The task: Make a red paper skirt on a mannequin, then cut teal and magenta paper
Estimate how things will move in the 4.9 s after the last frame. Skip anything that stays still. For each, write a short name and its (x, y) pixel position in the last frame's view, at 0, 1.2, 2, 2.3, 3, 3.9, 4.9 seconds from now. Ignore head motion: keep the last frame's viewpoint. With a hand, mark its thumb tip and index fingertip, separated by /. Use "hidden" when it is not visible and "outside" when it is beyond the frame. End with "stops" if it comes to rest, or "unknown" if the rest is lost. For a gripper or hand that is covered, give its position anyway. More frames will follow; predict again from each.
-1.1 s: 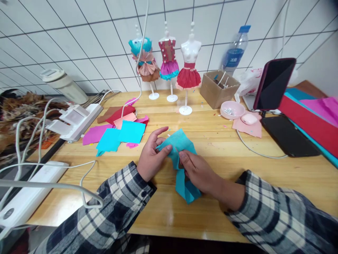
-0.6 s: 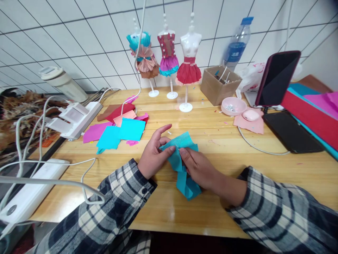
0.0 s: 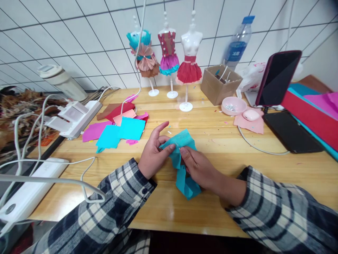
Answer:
long teal paper strip: (182, 162) (182, 166) (182, 164) (181, 163) (181, 165) (181, 165) (189, 146)
left hand: (177, 145)/(168, 124) (176, 142)/(169, 126) (176, 142)/(168, 126) (173, 140)/(165, 124) (175, 142)/(168, 126) (175, 143)/(168, 127) (134, 107)/(124, 99)
right hand: (181, 149)/(181, 162) (180, 148)/(181, 163) (180, 148)/(180, 162) (180, 148)/(181, 162) (181, 147)/(179, 164) (180, 147)/(179, 162) (198, 137)/(196, 136)

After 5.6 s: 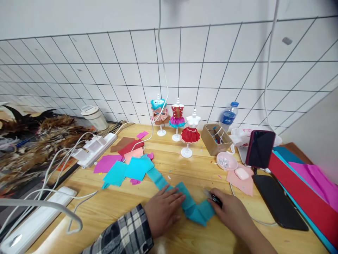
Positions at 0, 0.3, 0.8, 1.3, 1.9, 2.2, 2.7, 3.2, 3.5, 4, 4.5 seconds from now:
long teal paper strip: (196, 210) (209, 211) (194, 206) (196, 206) (195, 210) (184, 189) (180, 199) (181, 202) (183, 204) (185, 172) (203, 176)
narrow creased teal paper strip: (156, 177) (156, 177) (156, 177) (156, 177) (156, 177) (156, 177) (153, 163) (156, 163) stops
black thread snips: (214, 198) (228, 207) (168, 172) (179, 170) (219, 135) (213, 169) (169, 172) (172, 165) (179, 165) stops
left hand: (178, 219)/(187, 198) (163, 204)/(169, 186) (179, 239)/(184, 205) (193, 250)/(202, 230) (182, 222)/(181, 214) (174, 203)/(176, 190) (177, 214)/(176, 207) (177, 218)/(179, 197) (169, 218)/(168, 202) (160, 186)/(164, 184) (196, 203)/(209, 197)
right hand: (211, 199)/(210, 200) (226, 209)/(222, 200) (169, 175)/(169, 170) (179, 172)/(179, 174) (220, 132)/(219, 131) (212, 166)/(208, 159) (175, 174)/(168, 173) (179, 179)/(176, 172) (200, 196)/(199, 194) (211, 200)/(206, 198) (198, 210)/(191, 207)

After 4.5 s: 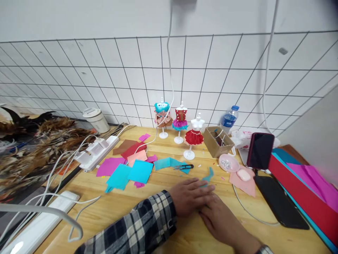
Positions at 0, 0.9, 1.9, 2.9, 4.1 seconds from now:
long teal paper strip: (208, 178) (191, 197) (189, 196) (206, 199) (209, 196)
black thread snips: (184, 167) (184, 167) (186, 172) (171, 190) (174, 192)
left hand: (202, 205)/(215, 199) (176, 200)/(175, 197) (173, 216)/(175, 198) (173, 222)/(174, 198) (177, 235)/(176, 205)
right hand: (204, 212)/(196, 209) (195, 208)/(189, 201) (195, 175)/(189, 168) (183, 193)/(176, 189) (180, 191)/(176, 191)

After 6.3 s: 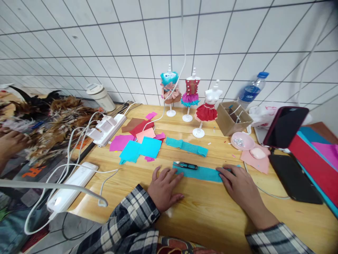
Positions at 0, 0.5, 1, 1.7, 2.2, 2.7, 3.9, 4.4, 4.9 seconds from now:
long teal paper strip: (205, 174) (235, 177) stops
peach paper sheet: (146, 134) (146, 134) (146, 134) (146, 134) (158, 152) (180, 182) (203, 201) (208, 186) (211, 186)
left hand: (184, 197)/(183, 175) (173, 183)/(174, 178) (146, 152)/(147, 153) (137, 140)/(133, 134) unknown
right hand: (221, 176)/(217, 170) (252, 195)/(251, 190) (259, 152)/(259, 148) (247, 142)/(244, 131) (230, 165)/(224, 154) (193, 189)/(197, 165) (213, 173)/(206, 173) (217, 161)/(209, 162) (225, 155)/(216, 157)

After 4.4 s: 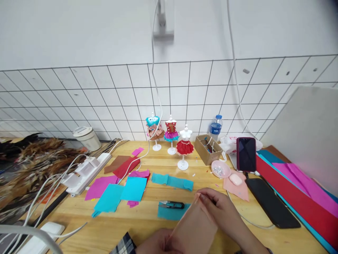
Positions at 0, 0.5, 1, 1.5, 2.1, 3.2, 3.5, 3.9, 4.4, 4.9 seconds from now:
peach paper sheet: (194, 227) (196, 227) (171, 235) (171, 218) (172, 240) (111, 168) stops
magenta paper sheet: (100, 187) (100, 187) (100, 187) (100, 187) (100, 187) (106, 183) (95, 178) (159, 230) (169, 222) (162, 220)
left hand: outside outside (163, 212)/(162, 207) (149, 201)/(163, 195) (174, 225)/(175, 215) (107, 182)/(97, 186) (93, 183)/(86, 188) (148, 227)/(145, 230) (168, 218)/(165, 201) (164, 217)/(166, 208)
right hand: (199, 194)/(195, 197) (205, 187)/(199, 190) (179, 216)/(173, 195) (179, 215)/(177, 216) (180, 233)/(175, 205) (184, 210)/(180, 210) (185, 209)/(181, 209) (181, 216)/(169, 213) (176, 221)/(174, 219) (170, 235)/(174, 204)

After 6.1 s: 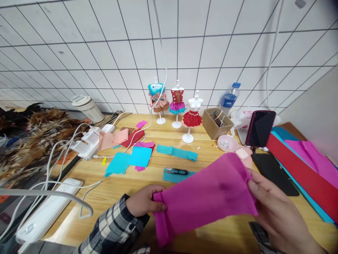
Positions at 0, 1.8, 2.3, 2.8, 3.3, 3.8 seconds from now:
black thread snips: (177, 171) hidden hidden (209, 170) (211, 186) (205, 151)
magenta paper sheet: (203, 198) (166, 185) (169, 188) (168, 189) (173, 189) (165, 178)
left hand: (168, 212)/(168, 203) (149, 191)/(155, 184) (158, 200)/(165, 196) (162, 198)/(169, 189) (162, 205)/(167, 202) (153, 189)/(154, 189)
right hand: (246, 184)/(232, 175) (174, 167)/(171, 162) (178, 163)/(175, 162) (210, 171)/(208, 178) (204, 185)/(200, 186) (200, 154)/(203, 153)

